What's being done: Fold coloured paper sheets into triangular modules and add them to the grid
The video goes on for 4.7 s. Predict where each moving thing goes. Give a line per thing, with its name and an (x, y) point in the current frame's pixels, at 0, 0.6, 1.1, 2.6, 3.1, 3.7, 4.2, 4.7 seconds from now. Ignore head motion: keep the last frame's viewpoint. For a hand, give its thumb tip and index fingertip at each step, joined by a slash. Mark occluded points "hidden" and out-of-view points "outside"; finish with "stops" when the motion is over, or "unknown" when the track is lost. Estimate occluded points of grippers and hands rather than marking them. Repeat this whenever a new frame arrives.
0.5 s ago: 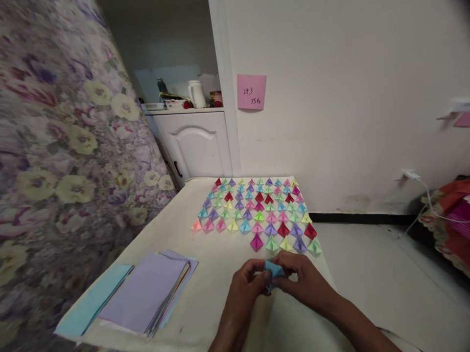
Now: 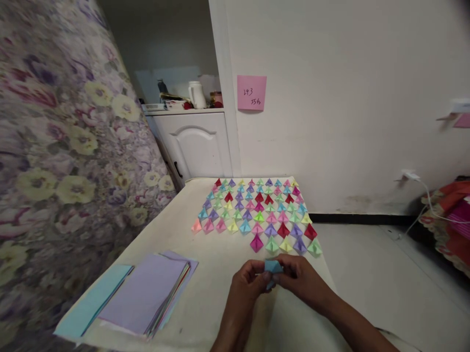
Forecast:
light blue folded paper: (272, 269) (275, 268) (275, 267) (274, 266) (270, 267) (270, 265) (261, 262) (265, 261)
left hand: (272, 273)/(272, 270) (272, 274)/(272, 267) (273, 274)/(274, 267) (271, 274)/(274, 268) (271, 276)/(274, 272) (270, 275)/(276, 272) (260, 266)/(260, 260) (264, 269)/(264, 274)
right hand: (274, 278)/(270, 278) (271, 273)/(276, 279) (273, 269)/(273, 278) (276, 278)/(271, 274) (277, 279)/(272, 276) (278, 277)/(265, 252) (268, 272)/(271, 272) (275, 270)/(271, 261)

